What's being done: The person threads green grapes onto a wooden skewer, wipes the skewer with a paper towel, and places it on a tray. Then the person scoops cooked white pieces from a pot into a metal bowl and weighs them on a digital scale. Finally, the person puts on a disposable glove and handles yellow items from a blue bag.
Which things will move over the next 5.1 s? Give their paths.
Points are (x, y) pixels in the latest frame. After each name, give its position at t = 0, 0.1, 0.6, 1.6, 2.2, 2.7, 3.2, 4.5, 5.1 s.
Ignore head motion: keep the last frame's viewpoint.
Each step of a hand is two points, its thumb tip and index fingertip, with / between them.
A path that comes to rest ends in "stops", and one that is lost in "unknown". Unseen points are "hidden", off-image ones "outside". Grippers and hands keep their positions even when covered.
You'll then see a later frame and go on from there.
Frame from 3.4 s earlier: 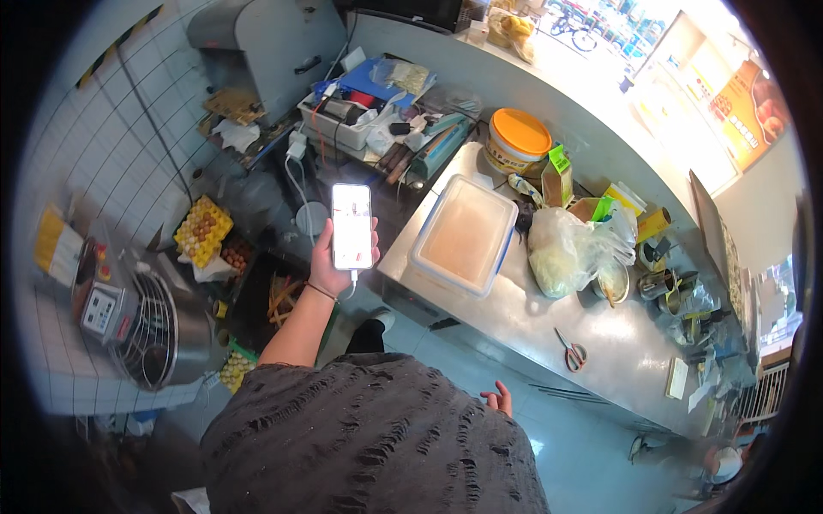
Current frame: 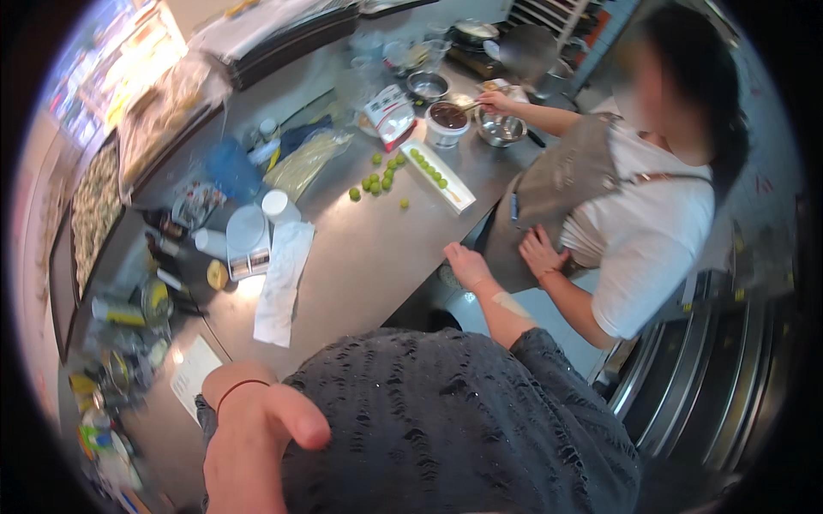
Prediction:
wooden skewer of green grapes: (431, 171) (431, 171) (427, 169) (396, 138) (396, 141) (396, 144) (396, 135) (436, 158) (440, 160)
left hand: outside (226, 504)/outside (366, 160)/(392, 150) (349, 104)/(370, 111) (360, 129)/(389, 127) (386, 142)/(403, 149) (381, 137)/(402, 141) (361, 213)/(359, 211) (362, 193)/(360, 177)
right hand: (454, 259)/(448, 252) (459, 233)/(456, 227) (445, 208)/(449, 210) (437, 185)/(437, 192) (429, 178)/(427, 187) (422, 186)/(418, 190) (428, 176)/(422, 184) (469, 204)/(463, 209) (478, 210)/(472, 215)

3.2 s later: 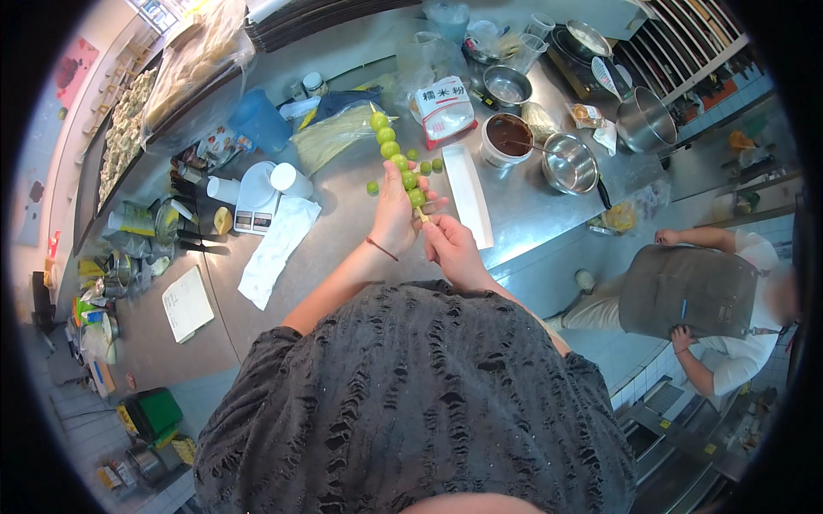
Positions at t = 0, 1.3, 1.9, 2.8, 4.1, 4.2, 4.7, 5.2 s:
wooden skewer of green grapes: (401, 164) (453, 201) (458, 203) (430, 189) (408, 194) (410, 182) (368, 146) (314, 145)
single green grape: (388, 181) (388, 181) (388, 181) (386, 148) (375, 146) (380, 133) (324, 93) (265, 98)
left hand: (385, 161)/(415, 168) (370, 214)/(369, 210) (383, 190)/(387, 171) (395, 158)/(390, 140) (359, 142)/(365, 132) (343, 133)/(360, 125) (348, 142)/(366, 127) (352, 189)/(376, 176)
right hand: (426, 227)/(418, 232) (478, 261)/(470, 262) (485, 270)/(477, 272) (479, 259)/(468, 262) (461, 254)/(449, 254) (460, 249)/(447, 250) (425, 222)/(411, 228) (381, 212)/(369, 218)

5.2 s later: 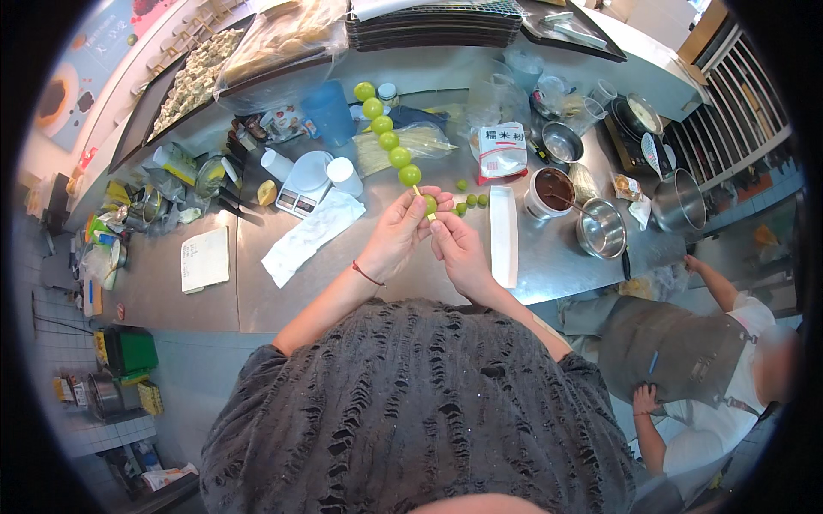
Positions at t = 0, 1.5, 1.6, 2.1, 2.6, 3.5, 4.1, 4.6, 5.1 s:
wooden skewer of green grapes: (393, 146) (384, 153) (385, 154) (387, 154) (388, 155) (388, 167) (390, 173) (385, 171) (385, 161)
single green grape: (364, 91) (355, 107) (355, 109) (359, 108) (357, 110) (349, 115) (353, 124) (348, 127) (356, 115)
left hand: (417, 195)/(438, 191) (399, 179)/(410, 177) (401, 181)/(411, 179) (407, 184)/(413, 177) (386, 162)/(402, 164) (350, 130)/(372, 133) (344, 120)/(360, 124) (342, 142)/(386, 145) (392, 172)/(413, 178)

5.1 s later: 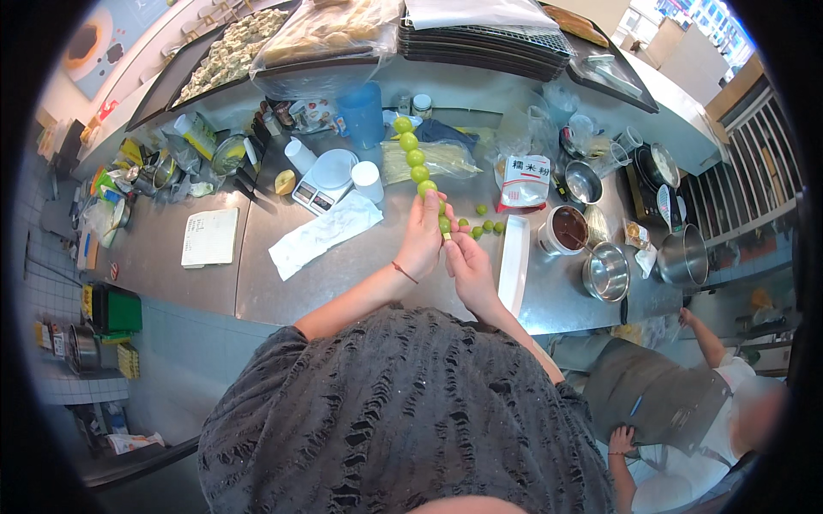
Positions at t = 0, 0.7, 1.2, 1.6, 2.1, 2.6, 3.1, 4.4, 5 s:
wooden skewer of green grapes: (422, 177) (417, 171) (401, 192) (394, 193) (404, 188) (404, 189) (407, 187) stops
single green grape: (403, 126) (399, 120) (373, 135) (359, 133) (370, 128) (368, 126) (373, 123) (377, 123) (384, 126)
left hand: (427, 190)/(445, 199) (415, 182)/(440, 192) (352, 126)/(383, 126) (336, 125)/(369, 120) (358, 138)/(395, 135) (367, 140)/(397, 137) (383, 158)/(412, 153) (422, 205)/(440, 208) (417, 227)/(431, 223)
right hand: (448, 244)/(438, 243) (446, 244)/(436, 242) (444, 263)/(434, 257) (440, 264)/(431, 257) (447, 261)/(436, 255) stops

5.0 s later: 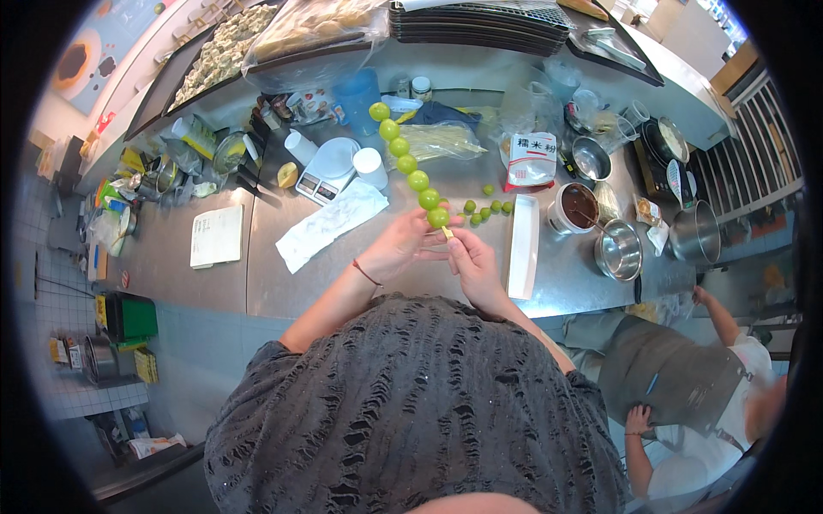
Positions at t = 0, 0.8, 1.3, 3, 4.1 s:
wooden skewer of green grapes: (408, 166) (405, 179) (345, 171) (386, 182) (366, 203)
single green grape: (379, 112) (381, 138) (318, 135) (341, 127) (318, 155)
white paper towel: (319, 226) (319, 226) (379, 203) (406, 203) (318, 158)
left hand: (420, 212)/(435, 208) (326, 231)/(306, 227) (343, 206)/(382, 196) (337, 173)/(391, 160) (274, 155)/(308, 129)
right hand: (451, 240)/(439, 236) (437, 234)/(427, 236) (385, 222)/(380, 228) (439, 255)/(435, 255) (431, 256)/(423, 266)

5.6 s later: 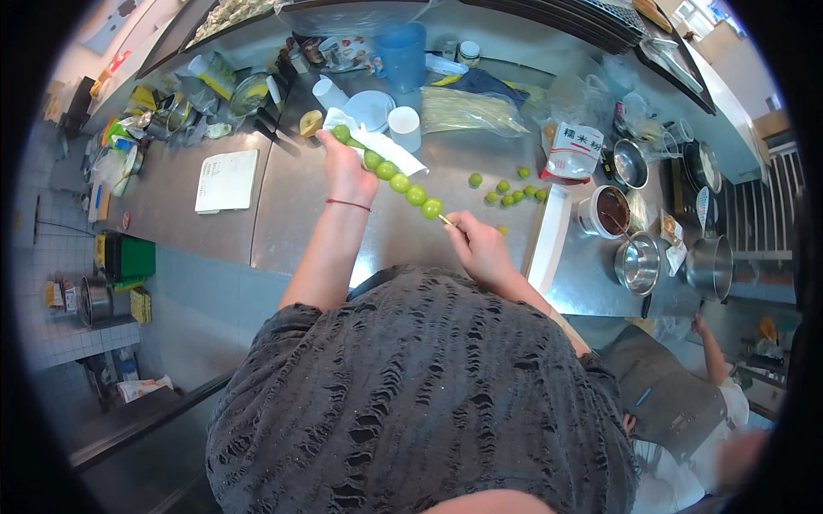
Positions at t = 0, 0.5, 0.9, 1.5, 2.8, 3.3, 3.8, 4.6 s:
wooden skewer of green grapes: (387, 172) (394, 157) (386, 164) (406, 144) (393, 133) (372, 139) (378, 141) (376, 148)
single green grape: (341, 134) (342, 111) (344, 125) (372, 89) (365, 90) (348, 104) (356, 107) (350, 119)
white paper towel: (377, 145) (383, 132) (421, 180) (461, 180) (400, 203) (398, 199) (396, 205) (414, 197)
left hand: (319, 131)/(349, 116) (315, 130)/(368, 103) (368, 155)/(399, 145) (390, 162)/(441, 157) (369, 180)/(405, 177) (392, 193)/(411, 195) (386, 194)/(400, 193) (390, 210)/(410, 191)
right hand: (449, 228)/(450, 227) (452, 224)/(445, 232) (441, 229)/(446, 225) (448, 219)/(439, 232) (427, 200)/(420, 208) (405, 194)/(398, 205) (406, 191)/(400, 201) (413, 204)/(403, 203)

